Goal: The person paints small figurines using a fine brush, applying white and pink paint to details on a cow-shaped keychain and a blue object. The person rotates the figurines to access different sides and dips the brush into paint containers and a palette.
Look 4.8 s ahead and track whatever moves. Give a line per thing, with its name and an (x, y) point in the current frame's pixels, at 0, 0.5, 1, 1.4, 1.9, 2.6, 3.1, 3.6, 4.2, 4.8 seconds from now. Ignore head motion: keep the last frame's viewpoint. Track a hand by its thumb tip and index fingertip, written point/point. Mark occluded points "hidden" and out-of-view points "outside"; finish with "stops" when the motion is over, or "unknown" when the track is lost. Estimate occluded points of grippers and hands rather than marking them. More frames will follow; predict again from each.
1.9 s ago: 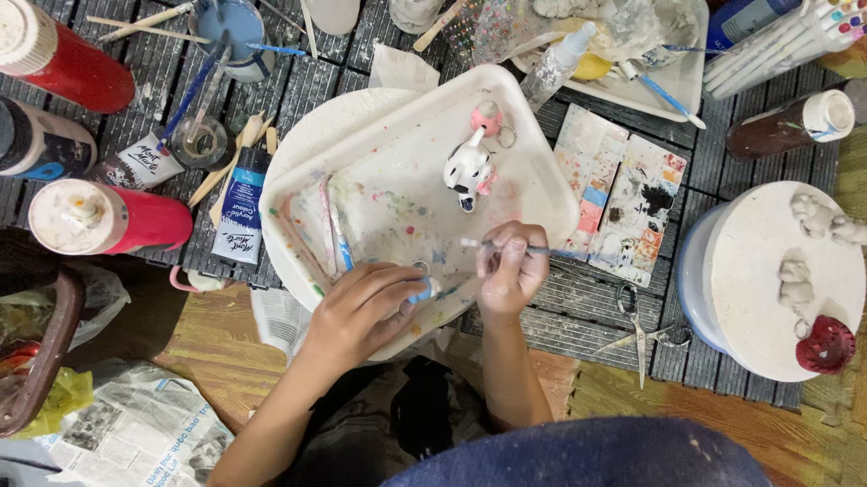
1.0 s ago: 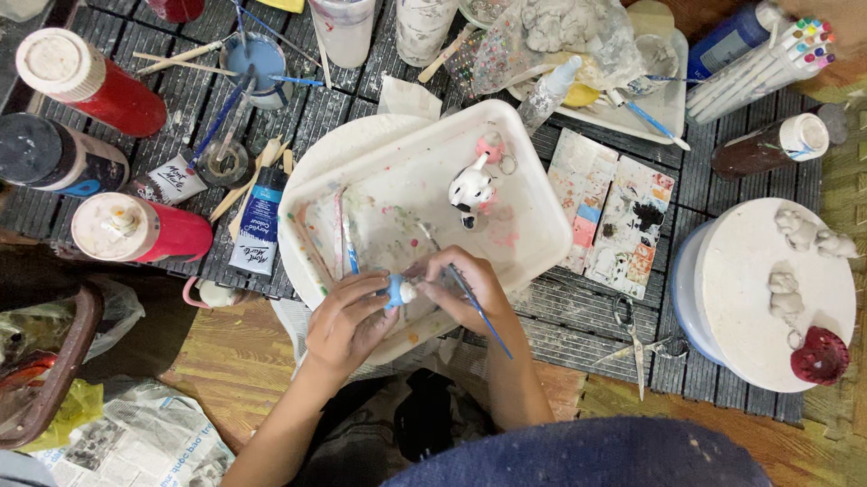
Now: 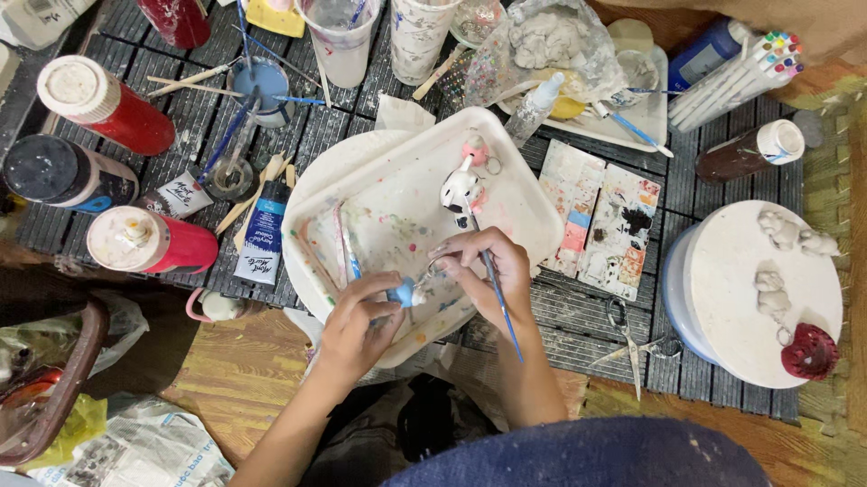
fine blue paintbrush: (496, 285) (480, 296) (487, 276) (460, 282) (486, 315) (523, 309) (492, 330) (539, 252) (486, 145) (281, 69)
blue figurine keychain: (408, 292) (411, 297) (406, 294) (402, 291) (397, 288) (397, 290) (399, 285) (401, 287) (405, 269) (394, 274)
left hand: (407, 307)/(391, 305) (416, 319)/(396, 311) (413, 313)/(390, 277) (406, 312)/(395, 279) (409, 304)/(381, 284) (407, 307)/(386, 282) (406, 302)/(392, 271) (406, 305)/(389, 278) (409, 288)/(397, 256) (400, 294)/(385, 264)
right hand: (444, 260)/(466, 259) (423, 278)/(446, 274) (431, 248)/(443, 236) (411, 254)/(434, 251) (458, 284)/(473, 277) (494, 289)/(486, 284) (456, 308)/(468, 304) (524, 243)/(509, 236) (463, 148)/(476, 139) (274, 77)/(284, 66)

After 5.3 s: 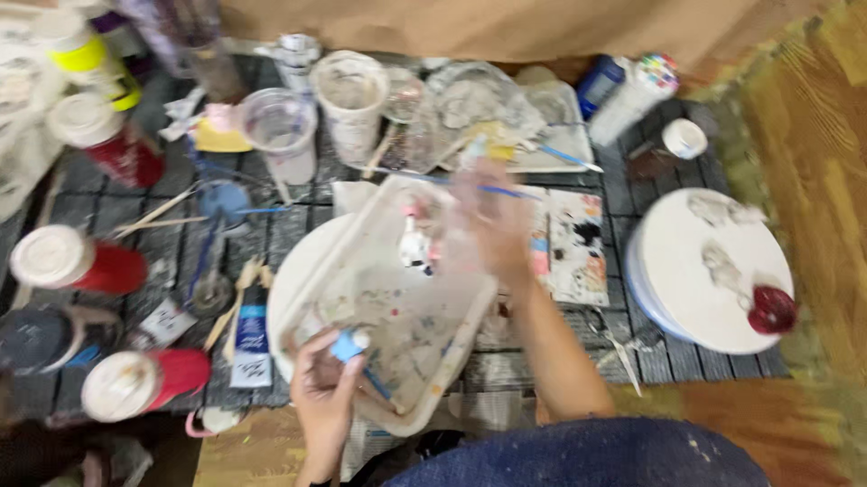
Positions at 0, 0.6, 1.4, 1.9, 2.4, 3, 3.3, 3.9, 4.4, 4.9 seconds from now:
fine blue paintbrush: (467, 184) (570, 225) (597, 247) (517, 373) (505, 377) (508, 369) (507, 374) (512, 373) (512, 371) (510, 363)
blue figurine keychain: (349, 344) (399, 327) (413, 328) stops
left hand: (357, 360)/(337, 334) (405, 343)/(394, 316) (417, 345)/(404, 315) (427, 347)/(414, 318) stops
right hand: (463, 201)/(465, 178) (559, 221)/(565, 220) (585, 234)/(590, 241) (500, 363)/(512, 361) (483, 362)/(488, 360) (486, 355)/(491, 351) (490, 362)/(490, 359) (495, 358)/(495, 359) (493, 356)/(494, 354) (486, 347)/(486, 343)

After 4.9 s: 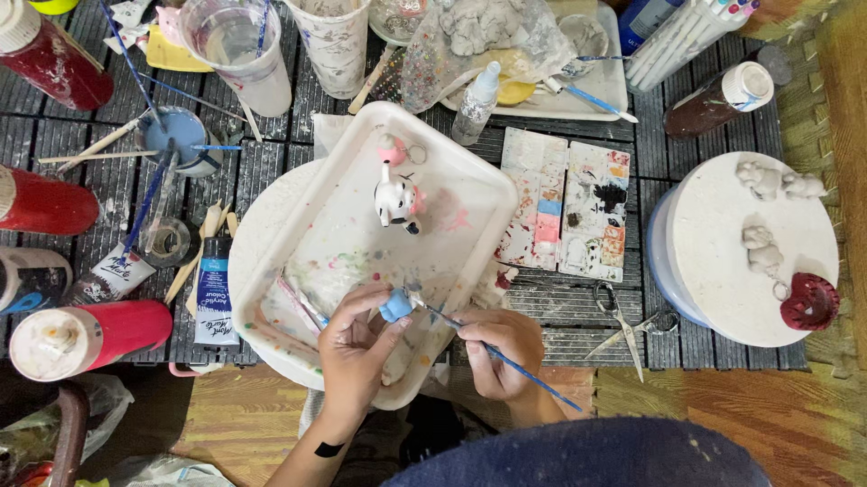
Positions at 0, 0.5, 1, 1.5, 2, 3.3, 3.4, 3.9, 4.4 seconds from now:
fine blue paintbrush: (496, 353) (497, 356) (510, 353) (486, 352) (495, 345) (473, 363) (464, 370) (521, 330) (522, 337)
left hand: (405, 326)/(391, 297) (406, 326)/(389, 296) (393, 320)/(378, 290) (379, 307)/(383, 287) (381, 309)/(384, 288) (363, 302)/(391, 294) (363, 304)/(391, 296) (397, 314)/(386, 290) (409, 326)/(389, 302)
right hand: (471, 333)/(470, 330) (472, 337)/(470, 335) (487, 339)/(490, 332) (464, 340)/(466, 335) (471, 332)/(476, 326) (445, 345)/(455, 334) (443, 356)/(451, 346) (502, 318)/(496, 300) (498, 323)/(495, 312)

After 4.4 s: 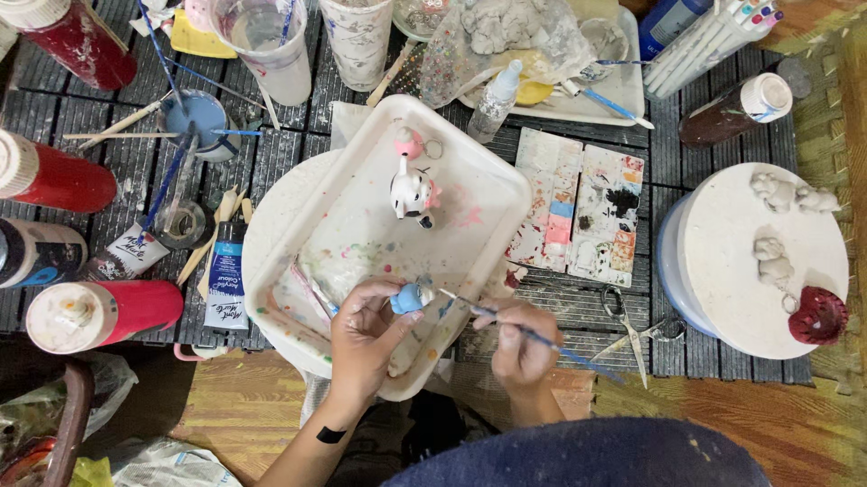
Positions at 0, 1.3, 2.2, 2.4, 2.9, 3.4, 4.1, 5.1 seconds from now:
fine blue paintbrush: (531, 335) (513, 359) (513, 360) (532, 345) (461, 297) (550, 296) (604, 347) (564, 210)
blue figurine keychain: (409, 298) (410, 300) (407, 298) (406, 297) (410, 298) (444, 308) (512, 344) (502, 239)
left hand: (418, 319)/(400, 294) (418, 321)/(401, 294) (415, 319)/(396, 293) (415, 318)/(396, 290) (414, 318)/(404, 284) (444, 328)/(441, 291) (501, 361)/(505, 316) (493, 256)/(498, 229)
right hand: (507, 320)/(505, 310) (479, 334)/(477, 330) (483, 339)/(481, 335) (513, 329)/(507, 320) (428, 308)/(438, 290) (507, 288)/(525, 289) (550, 339)/(574, 342) (525, 201)/(541, 196)

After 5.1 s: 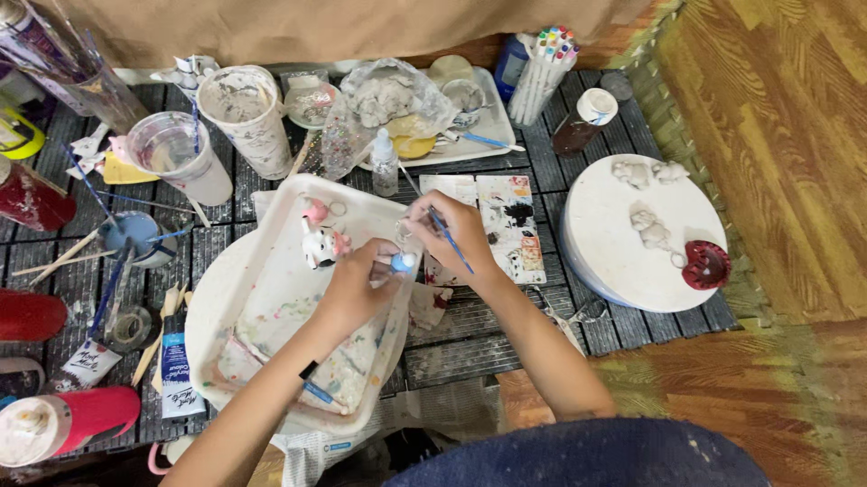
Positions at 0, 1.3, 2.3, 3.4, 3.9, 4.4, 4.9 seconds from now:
fine blue paintbrush: (438, 222) (303, 261) (306, 250) (441, 277) (469, 299) (455, 319) (448, 315)
blue figurine keychain: (402, 261) (304, 285) (316, 287) stops
pink figurine keychain: (314, 211) hidden hidden (417, 285) (435, 298) (426, 343) (420, 339)
paint-stained white plastic tray: (309, 300) (335, 325) (328, 323) (316, 323) stops
left hand: (399, 278)/(396, 254) (315, 298)/(288, 263) (316, 321)/(278, 269) (348, 372)/(332, 352) (350, 372)/(336, 355) (407, 365)/(388, 326) (408, 358)/(383, 316)
right hand: (405, 223)/(415, 217) (284, 263)/(283, 254) (299, 255)/(296, 248) (422, 295)/(430, 273) (431, 313)/(452, 293) (430, 332)/(443, 323) (423, 320)/(433, 318)

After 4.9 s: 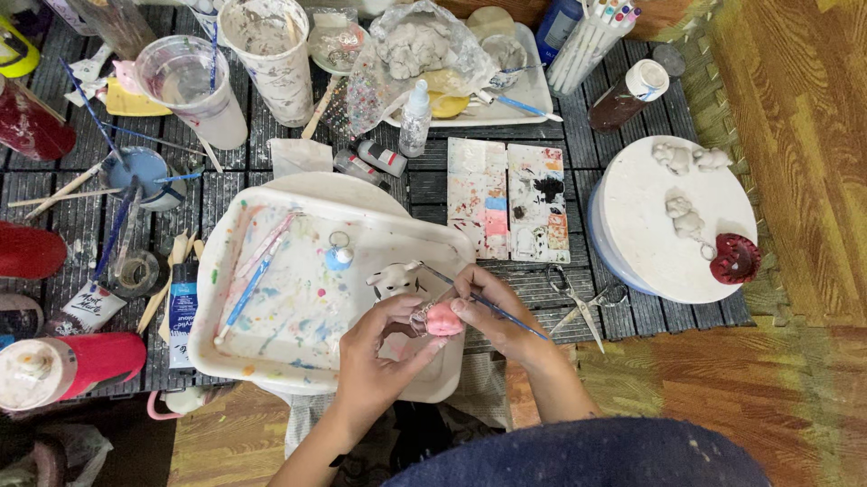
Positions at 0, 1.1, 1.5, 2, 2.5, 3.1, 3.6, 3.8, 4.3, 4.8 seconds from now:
fine blue paintbrush: (484, 302) (481, 296) (478, 295) (464, 307) (582, 262) (517, 160) (519, 154) (517, 151) (523, 152) (518, 292)
pink figurine keychain: (443, 319) (439, 313) (439, 312) (421, 319) (371, 314) (352, 314) (363, 308) (364, 307) (361, 308) (380, 311)
left hand: (439, 342)/(416, 296) (432, 336)/(410, 290) (429, 330)/(410, 287) (413, 347)/(396, 296) (369, 330)/(367, 296) (346, 327)/(344, 300) (360, 321)/(354, 294) (361, 322)/(355, 293) (360, 324)/(351, 296) (386, 331)/(367, 297)
right hand: (457, 304)/(465, 302) (452, 300)/(462, 298) (451, 300)/(462, 298) (429, 325)/(453, 307) (569, 239)/(548, 237) (500, 155)/(504, 153) (499, 150)/(503, 148) (499, 149)/(502, 147) (502, 149)/(502, 147) (496, 282)/(495, 288)

